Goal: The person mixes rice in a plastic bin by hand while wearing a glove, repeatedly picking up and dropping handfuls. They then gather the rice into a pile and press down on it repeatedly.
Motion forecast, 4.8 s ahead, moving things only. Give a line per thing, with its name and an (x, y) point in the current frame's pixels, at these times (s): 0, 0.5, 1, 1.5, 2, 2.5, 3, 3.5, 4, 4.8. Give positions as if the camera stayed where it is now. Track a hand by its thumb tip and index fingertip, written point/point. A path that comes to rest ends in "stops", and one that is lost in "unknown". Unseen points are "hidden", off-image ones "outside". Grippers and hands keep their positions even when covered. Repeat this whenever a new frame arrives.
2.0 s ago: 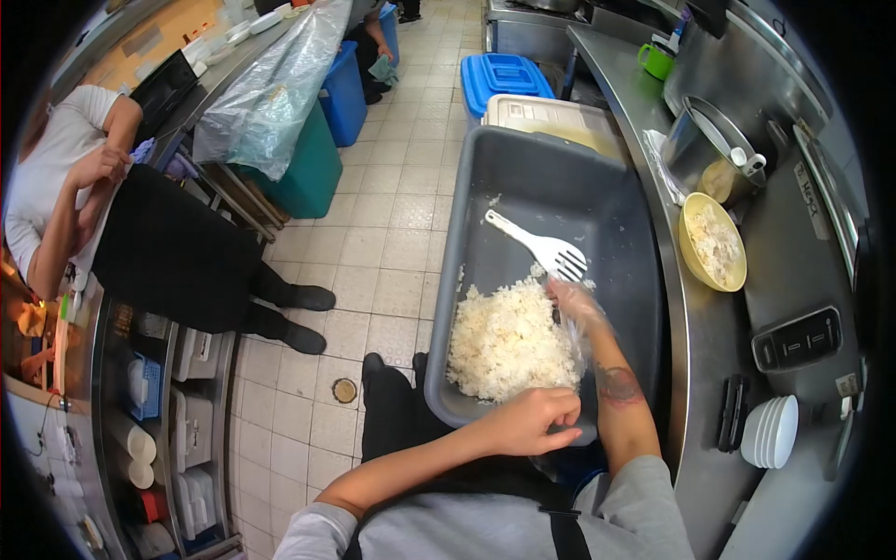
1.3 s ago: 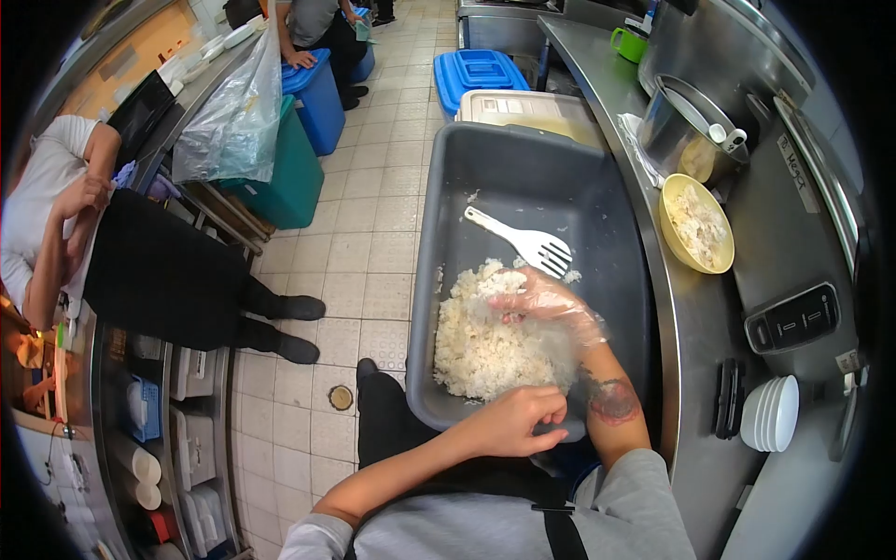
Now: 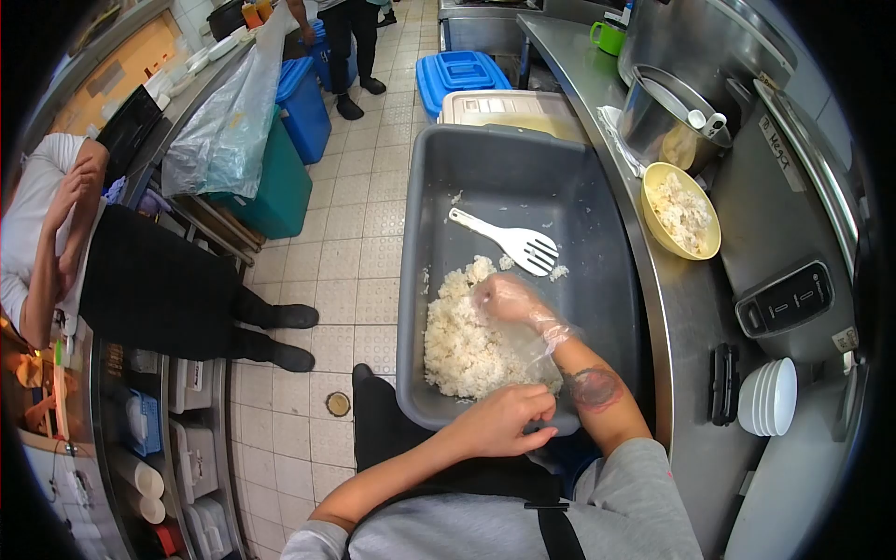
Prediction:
right hand: (474, 307)/(477, 298) (489, 314)/(479, 299) (469, 321)/(476, 303) (452, 323)/(452, 321) (458, 308)/(455, 304) (453, 324)/(452, 314) (483, 308)/(473, 300) (460, 340)/(460, 325) (472, 298)/(471, 288) (511, 238)/(495, 231)

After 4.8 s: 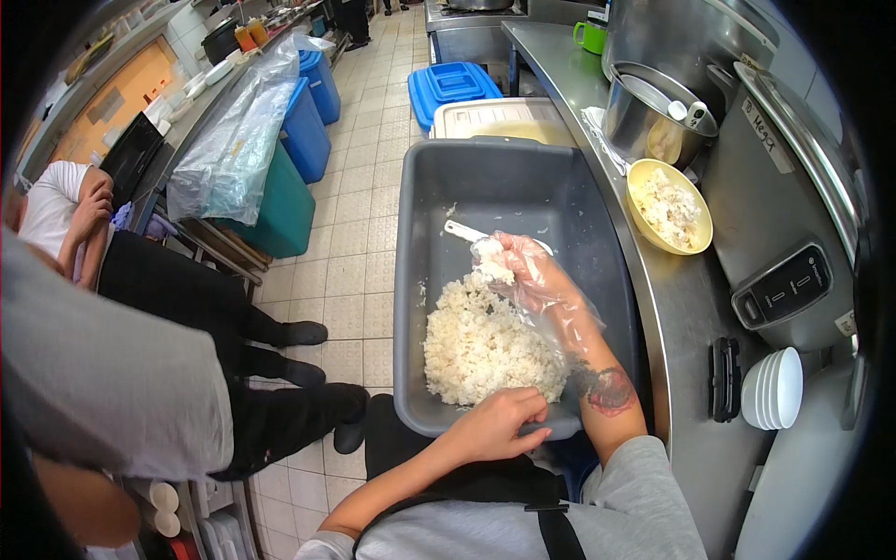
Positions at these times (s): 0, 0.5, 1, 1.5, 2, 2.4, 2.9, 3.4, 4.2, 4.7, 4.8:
left hand: (543, 433)/(531, 423) (545, 434)/(533, 424) (545, 433)/(533, 423) (546, 433)/(535, 423) (546, 434)/(534, 424) (544, 434)/(533, 424) (545, 435)/(534, 424) (546, 436)/(535, 426) (551, 407)/(529, 358) (537, 407)/(530, 401) (541, 418)/(533, 412)
right hand: (496, 248)/(482, 242) (495, 248)/(484, 237) (485, 265)/(477, 259) (479, 275)/(474, 276) (483, 253)/(475, 264) (485, 265)/(486, 264) (499, 263)/(499, 237) (680, 205)/(689, 197) (604, 258)/(565, 185) (515, 236)/(488, 222) (486, 257)/(480, 253)

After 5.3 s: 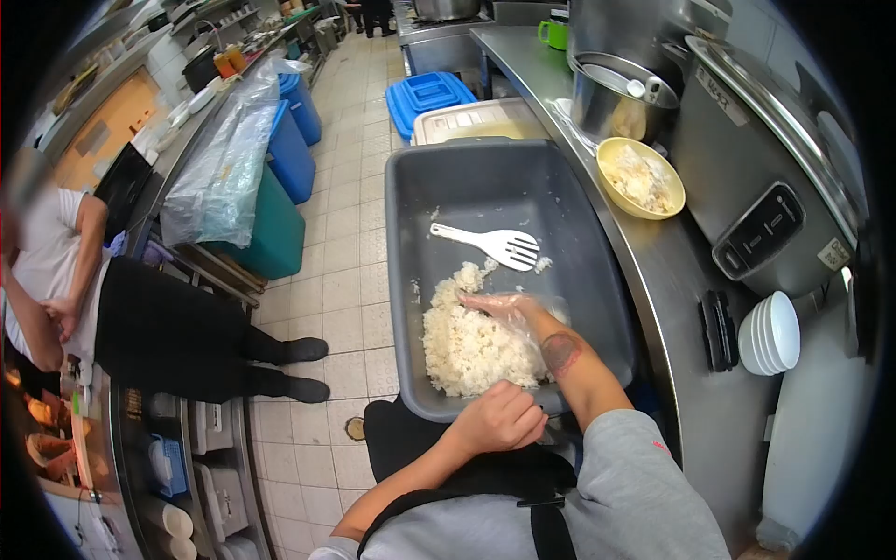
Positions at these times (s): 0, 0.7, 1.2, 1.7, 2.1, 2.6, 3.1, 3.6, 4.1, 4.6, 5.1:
right hand: (458, 298)/(462, 302) (480, 311)/(463, 298) (510, 326)/(484, 315) (469, 294)/(476, 290) (466, 338)/(465, 332) (454, 326)/(445, 324) (452, 339)/(434, 324) (454, 321)/(446, 317) (452, 318)/(445, 314) (451, 301)/(444, 303) (495, 300)/(497, 295)

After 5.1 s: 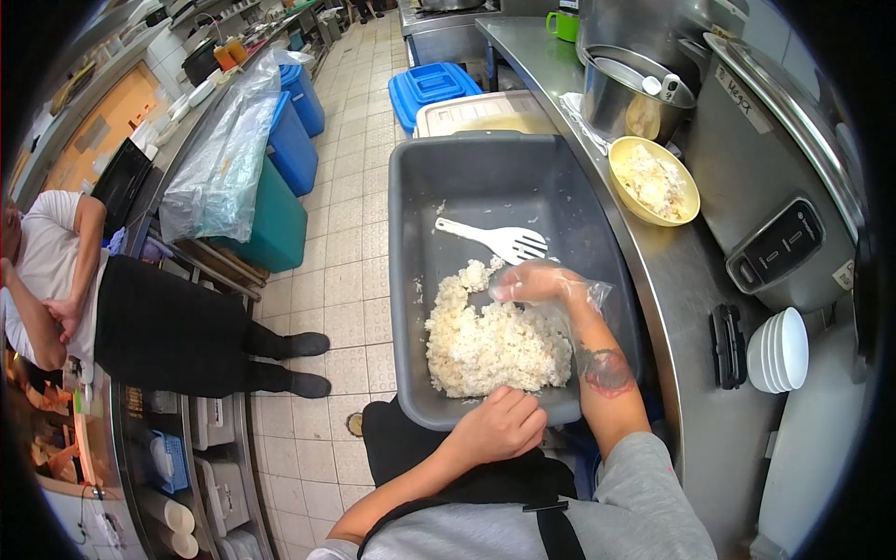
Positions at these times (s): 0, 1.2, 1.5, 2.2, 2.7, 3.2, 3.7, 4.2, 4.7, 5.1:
right hand: (499, 304)/(502, 298) (473, 286)/(467, 280) (469, 268)/(463, 278) (653, 175)/(669, 172) (687, 203)/(711, 179) (493, 270)/(509, 286) (479, 324)/(490, 333) (471, 327)/(466, 324) (483, 319)/(458, 295) (466, 332)/(450, 315)

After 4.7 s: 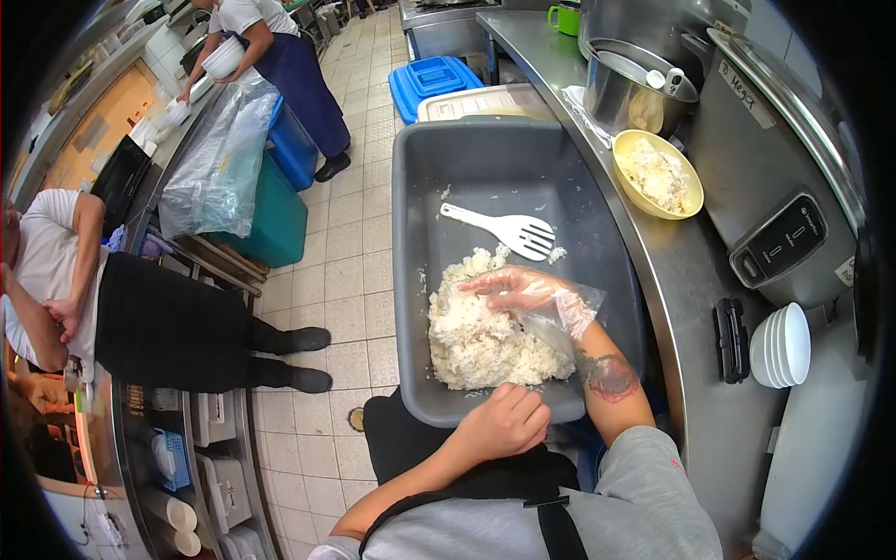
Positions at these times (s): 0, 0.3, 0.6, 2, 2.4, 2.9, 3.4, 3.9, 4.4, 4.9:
pile of cooked white rice: (490, 330) (483, 337) (480, 335) (486, 337) (495, 329) (494, 329) (505, 325) (506, 328) (500, 330) (525, 325)
left hand: (542, 419)/(532, 419) (543, 419)/(542, 414) (534, 509)/(562, 522) (551, 512)/(579, 491) (519, 405)/(516, 399) (499, 414)/(489, 416) (498, 411)/(494, 410) stops
right hand: (486, 312)/(461, 288) (469, 325)/(452, 308) (473, 296)/(469, 290) (484, 266)/(463, 242) (505, 254)/(502, 252) (496, 307)/(506, 308) (489, 265)/(482, 268) (492, 308)/(468, 297) (473, 306)/(470, 298) (467, 276)/(470, 285)

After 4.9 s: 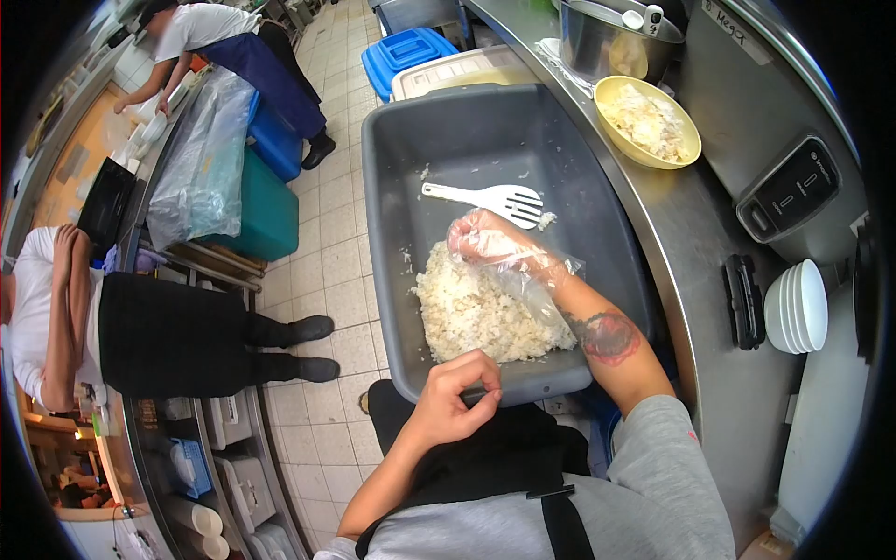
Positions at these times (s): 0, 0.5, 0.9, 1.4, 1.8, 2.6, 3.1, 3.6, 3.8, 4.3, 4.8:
left hand: (492, 394)/(492, 393) (493, 395)/(491, 392) (494, 394)/(491, 392) (495, 395)/(492, 393) (496, 396)/(494, 394) (496, 396)/(494, 394) (496, 395)/(495, 392) (534, 340)/(506, 303) (533, 324)/(522, 329) (539, 347)/(529, 350) (552, 397)/(541, 395)
right hand: (450, 248)/(455, 257) (461, 257)/(457, 246) (464, 237)/(455, 219) (634, 115)/(653, 105) (670, 129)/(685, 133) (609, 140)/(616, 118) (683, 163)/(694, 143) (533, 153)/(466, 145) (525, 162)/(466, 150) (505, 162)/(453, 160) (505, 280)/(530, 292)

